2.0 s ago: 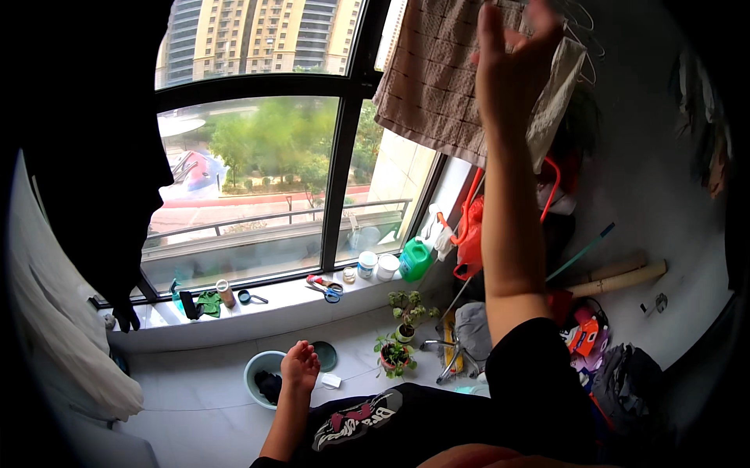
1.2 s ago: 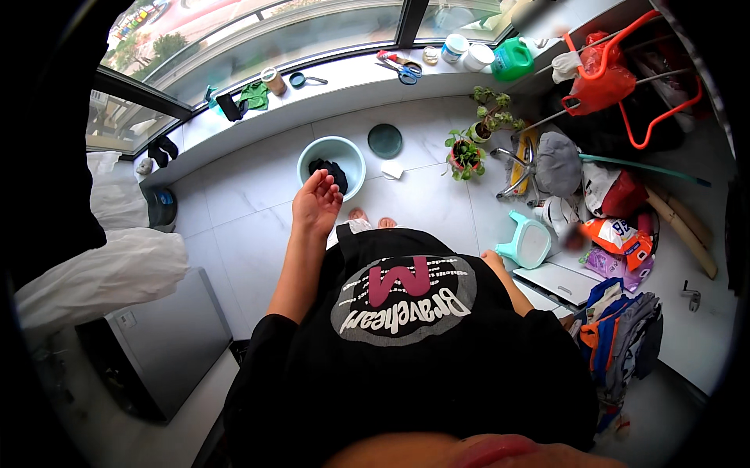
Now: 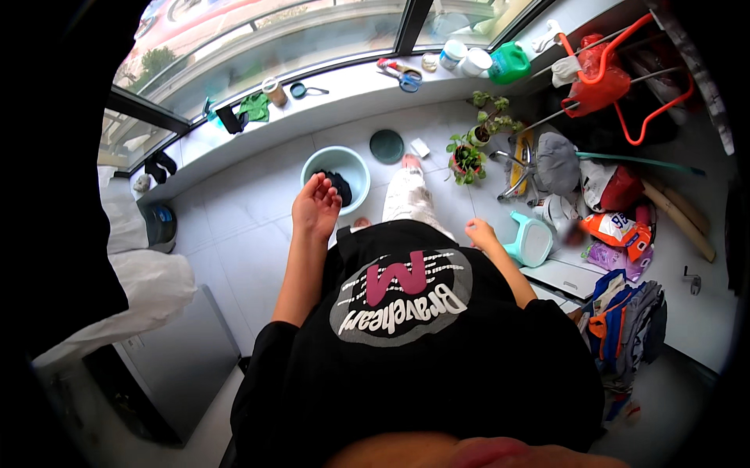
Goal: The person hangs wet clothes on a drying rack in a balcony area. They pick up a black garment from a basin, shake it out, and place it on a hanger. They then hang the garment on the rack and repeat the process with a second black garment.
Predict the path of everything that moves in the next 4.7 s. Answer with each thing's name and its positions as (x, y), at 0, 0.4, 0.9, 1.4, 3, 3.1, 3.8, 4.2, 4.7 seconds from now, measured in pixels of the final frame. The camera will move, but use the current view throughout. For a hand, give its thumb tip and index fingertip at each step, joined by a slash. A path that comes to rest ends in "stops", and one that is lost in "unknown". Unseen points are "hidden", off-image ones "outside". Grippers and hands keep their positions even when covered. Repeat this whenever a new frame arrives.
pale pink wire hanger: hidden hidden hidden hidden hidden (718, 145) (673, 182) (652, 178) (598, 141)
left hand: (316, 176)/(321, 175) (332, 153)/(338, 154) (437, 131)/(442, 134) (482, 132)/(486, 134) (459, 164)/(464, 165) (458, 165)/(463, 166) (468, 141)/(473, 141) (446, 169)/(450, 169) (390, 164)/(394, 164)
right hand: (465, 230)/(467, 225) (479, 171)/(481, 167) (615, 113)/(615, 108) unknown

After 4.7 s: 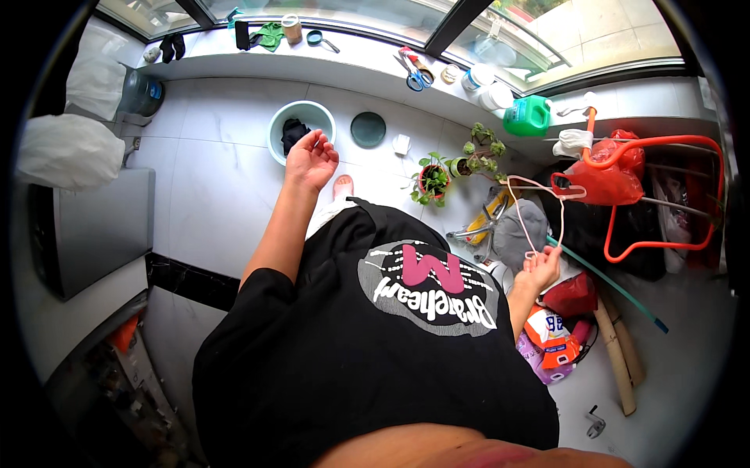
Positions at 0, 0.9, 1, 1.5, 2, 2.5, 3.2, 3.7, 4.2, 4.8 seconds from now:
pale pink wire hanger: (540, 211) (479, 114) (480, 101) (490, 94) (468, 88) (398, 83) (337, 130) (370, 179) (363, 164) (363, 162)
left hand: (317, 132)/(321, 134) (303, 117)/(306, 119) (312, 112)/(315, 113) (365, 103)/(369, 105) (425, 98)/(429, 103) (437, 113)/(440, 121) (381, 196)/(377, 195) (310, 178)/(305, 175) (301, 149)/(283, 139) (297, 156)/(295, 160)
right hand: (562, 248)/(547, 249) (520, 158)/(505, 165) (519, 149)/(506, 158) (519, 136)/(510, 145) (510, 132)/(496, 142) (462, 139)/(450, 136) (346, 145)/(343, 145) (366, 216)/(364, 206) (377, 204)/(367, 193) (376, 200)/(367, 192)

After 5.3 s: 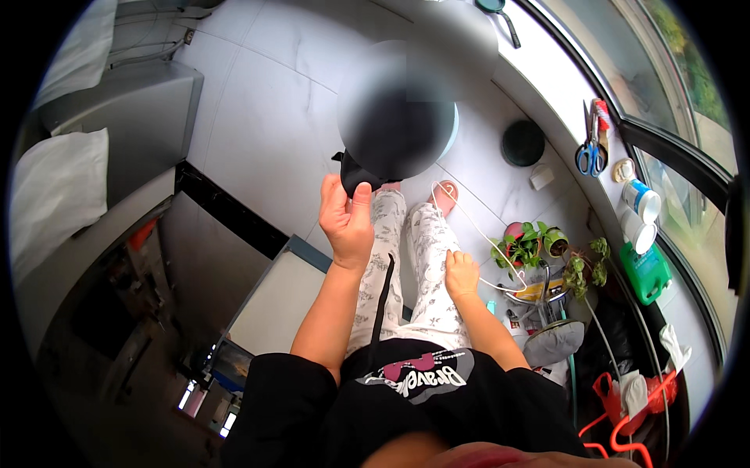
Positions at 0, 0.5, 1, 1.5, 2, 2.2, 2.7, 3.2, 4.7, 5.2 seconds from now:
pale pink wire hanger: (475, 243) (514, 260) (329, 350) outside hidden hidden (643, 110) (597, 164) (558, 392) (569, 414)
black garment: (387, 140) (345, 248) (329, 409) (302, 333) (349, 279) (345, 288) (321, 292) (341, 326) (305, 315) (322, 363)
left hand: (368, 184)/(369, 184) (312, 285)/(321, 278) (319, 425)/(307, 389) (316, 304)/(310, 267) (307, 167)/(295, 154) (235, 172)/(237, 167) (132, 253)/(143, 237) (76, 247)/(90, 219) (63, 199)/(70, 156) (84, 265)/(93, 238)
right hand: (453, 264)/(451, 252) (490, 284)/(494, 274) (316, 366)/(341, 334) (271, 440)/(323, 423) unknown

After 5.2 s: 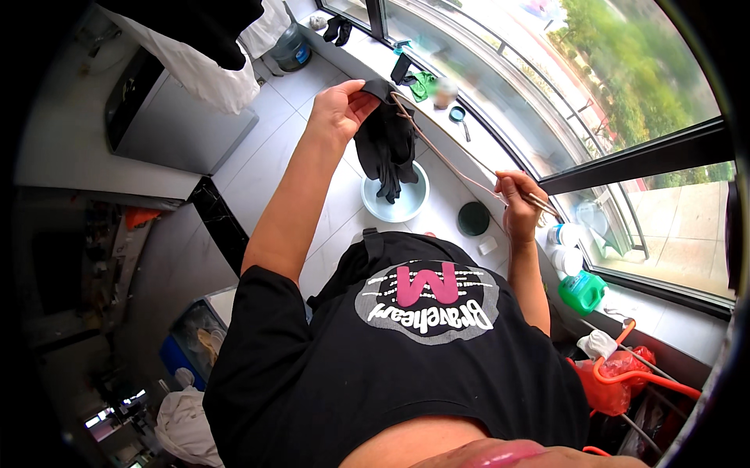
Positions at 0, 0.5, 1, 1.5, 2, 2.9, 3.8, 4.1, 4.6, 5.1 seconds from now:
pale pink wire hanger: (475, 170) (467, 179) (471, 170) (471, 173) (460, 157) (464, 173) (459, 160) (435, 149) (436, 145) (422, 135)
black garment: (387, 140) (398, 147) (413, 159) (412, 169) (410, 158) (401, 162) (408, 160) (410, 164) (403, 155) (391, 154)
left hand: (357, 81)/(361, 81) (383, 83)/(382, 82) (393, 94)/(404, 99) (406, 132)/(394, 128) (397, 119)/(384, 117) (387, 121)/(383, 115) (387, 127)/(373, 114) (396, 115)/(371, 92) (346, 80)/(354, 85) (325, 54)/(337, 61)
right hand: (502, 178)/(498, 172) (513, 194)/(508, 188) (520, 187)/(510, 181) (509, 183)/(503, 178) (500, 167)/(493, 161) (497, 175)/(491, 171) (495, 167)/(487, 159) (468, 158)/(459, 145) (509, 180)/(488, 138) (430, 209)/(442, 178)

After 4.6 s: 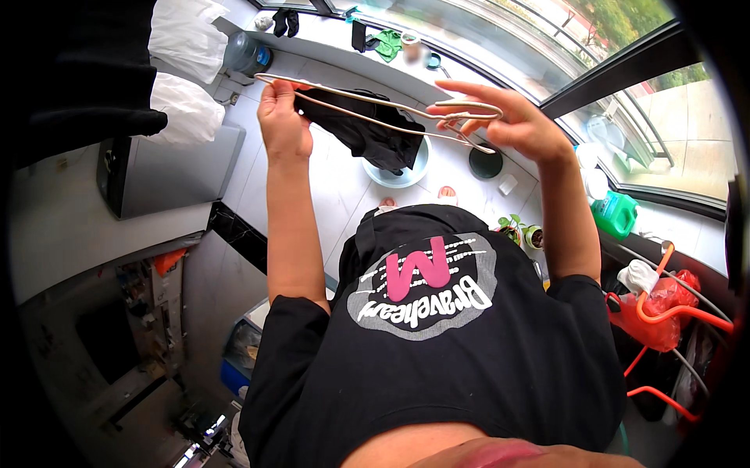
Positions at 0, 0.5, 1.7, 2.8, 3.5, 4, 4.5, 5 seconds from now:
pale pink wire hanger: (393, 110) (380, 103) (339, 125) (386, 203) (377, 214) (369, 213) (368, 208) (384, 195)
black garment: (369, 129) (363, 129) (353, 123) (369, 157) (384, 155) (369, 163) (356, 145) (380, 173)
left hand: (281, 78)/(292, 79) (246, 65)/(260, 66) (255, 136)/(264, 131) (332, 222)/(325, 211) (387, 127)/(398, 117) (375, 128)/(376, 122) (349, 110)/(353, 99) (405, 153)/(398, 132)
right hand: (482, 125)/(447, 84) (430, 169)/(434, 133) (440, 88)/(424, 87) (432, 98)/(413, 108) (417, 114)/(420, 120) (411, 119)/(414, 130) (418, 103)/(415, 121) (419, 84)/(413, 103)

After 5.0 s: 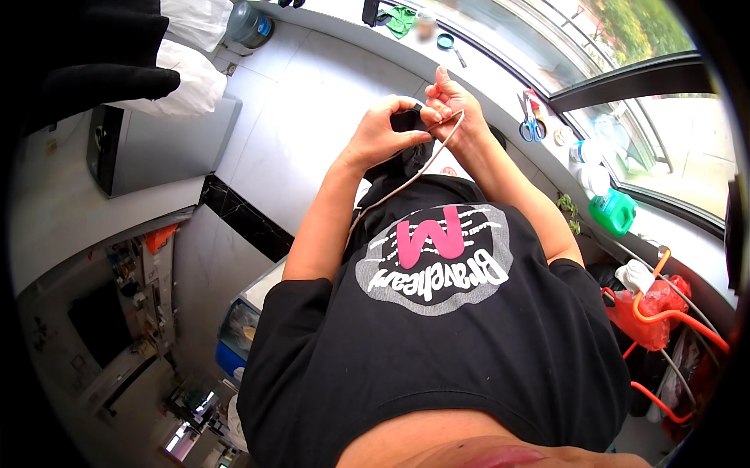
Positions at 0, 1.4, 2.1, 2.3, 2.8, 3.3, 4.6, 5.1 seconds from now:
pale pink wire hanger: (401, 178) (396, 86) (447, 65) (464, 86) (455, 102) (463, 98) (477, 62) (464, 67)
black garment: (398, 154) (389, 110) (364, 123) (349, 122) (342, 125) (352, 119) (345, 100) (338, 65)
left hand: (426, 136)/(419, 113) (343, 29)/(332, 33) (308, 54)/(307, 50) (313, 62)/(311, 53) (313, 71)/(313, 58) (325, 70)/(329, 56) (320, 17)/(309, 5) (388, 124)/(388, 116)
right hand: (445, 66)/(437, 85) (452, 122)/(423, 86) (479, 122)/(466, 92) (500, 128)/(479, 112) (504, 139)/(471, 133) (525, 143)/(483, 144) (528, 155)/(481, 152) (513, 152)/(466, 151)

